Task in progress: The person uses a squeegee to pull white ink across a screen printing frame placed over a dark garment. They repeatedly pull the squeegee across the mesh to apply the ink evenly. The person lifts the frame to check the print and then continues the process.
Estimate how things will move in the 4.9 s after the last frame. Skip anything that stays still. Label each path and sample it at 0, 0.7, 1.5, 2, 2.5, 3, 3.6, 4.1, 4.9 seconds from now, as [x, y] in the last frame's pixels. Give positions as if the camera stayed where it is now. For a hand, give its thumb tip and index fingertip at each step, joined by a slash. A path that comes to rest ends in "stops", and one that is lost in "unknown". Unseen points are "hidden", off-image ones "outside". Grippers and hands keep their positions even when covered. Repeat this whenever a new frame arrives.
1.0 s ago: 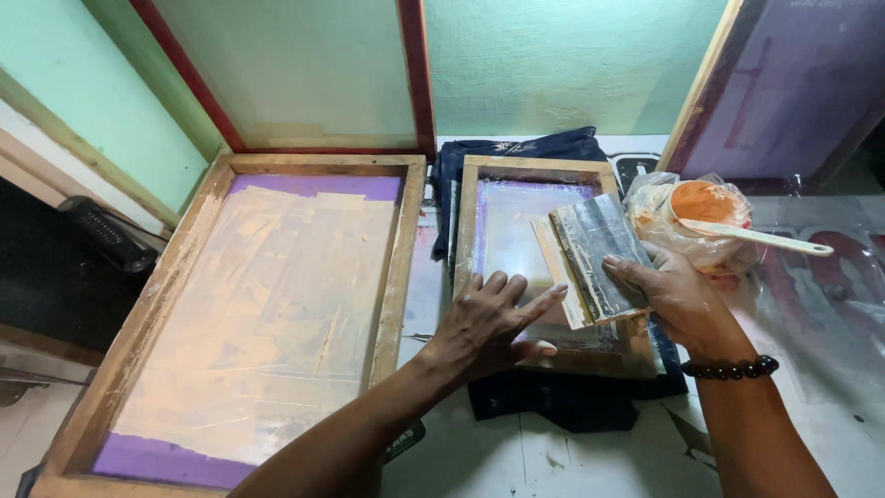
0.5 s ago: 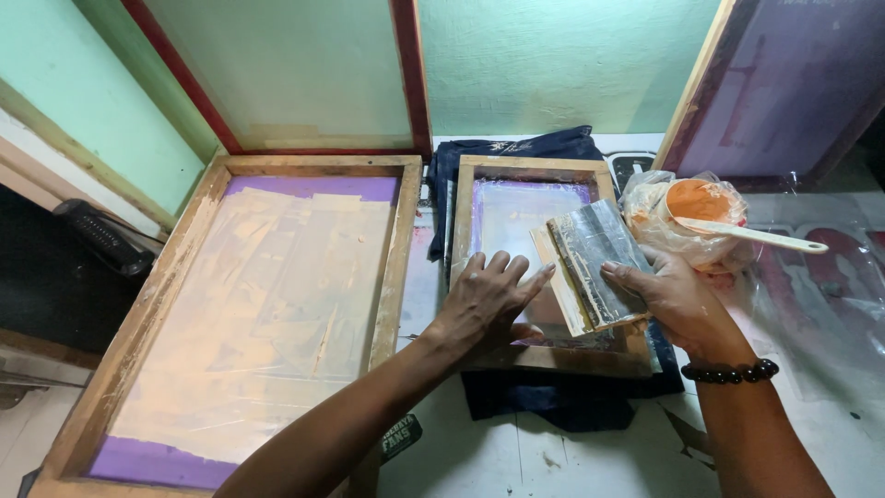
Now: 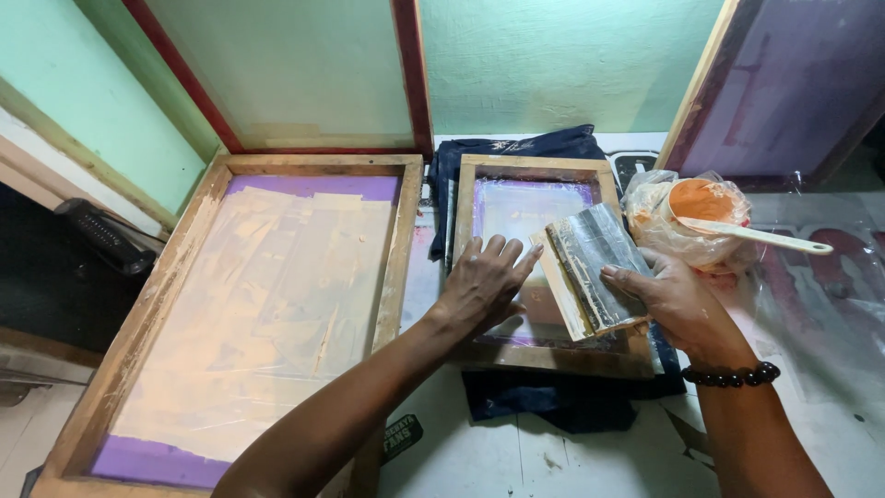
ink-stained metal squeegee: [590, 273] [631, 280] [720, 361] [707, 368] [708, 374] [689, 371] [610, 281] [542, 326] [557, 350]
left hand: [522, 308]/[538, 242] [547, 295]/[518, 211] [561, 278]/[517, 243] [543, 257]/[520, 249] [499, 249]/[528, 227] [478, 255]/[506, 236] [480, 288]/[488, 267] [464, 268]/[472, 250] [569, 283]/[589, 256]
right hand: [604, 270]/[599, 266] [646, 281]/[634, 274] [754, 368]/[742, 333] [742, 374]/[733, 338] [743, 381]/[734, 340] [720, 375]/[710, 338] [621, 293]/[622, 254] [570, 363]/[554, 319] [765, 251]/[805, 244]

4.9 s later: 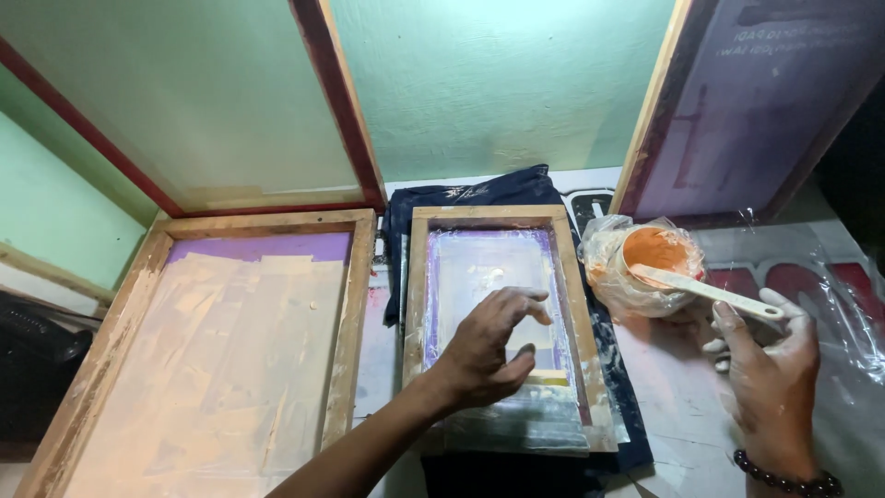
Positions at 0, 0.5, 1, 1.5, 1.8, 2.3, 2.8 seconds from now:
plastic-wrapped tub of orange ink: [650, 266] [653, 262] [666, 319] [684, 376] [685, 380] [688, 375] [690, 373]
white plastic spatula: [708, 290] [702, 288] [721, 354] [761, 442] [757, 444] [733, 429] [748, 413]
left hand: [525, 353]/[543, 325] [641, 308]/[657, 201] [660, 359]/[675, 259] [688, 382]/[703, 311] [690, 385]/[700, 314] [680, 377]/[706, 312] [671, 382]/[721, 305]
right hand: [721, 306]/[760, 293] [712, 292]/[720, 297] [727, 360]/[731, 363] [770, 461]/[785, 453] [760, 457]/[775, 449] [733, 446]/[746, 434] [752, 420]/[750, 412]

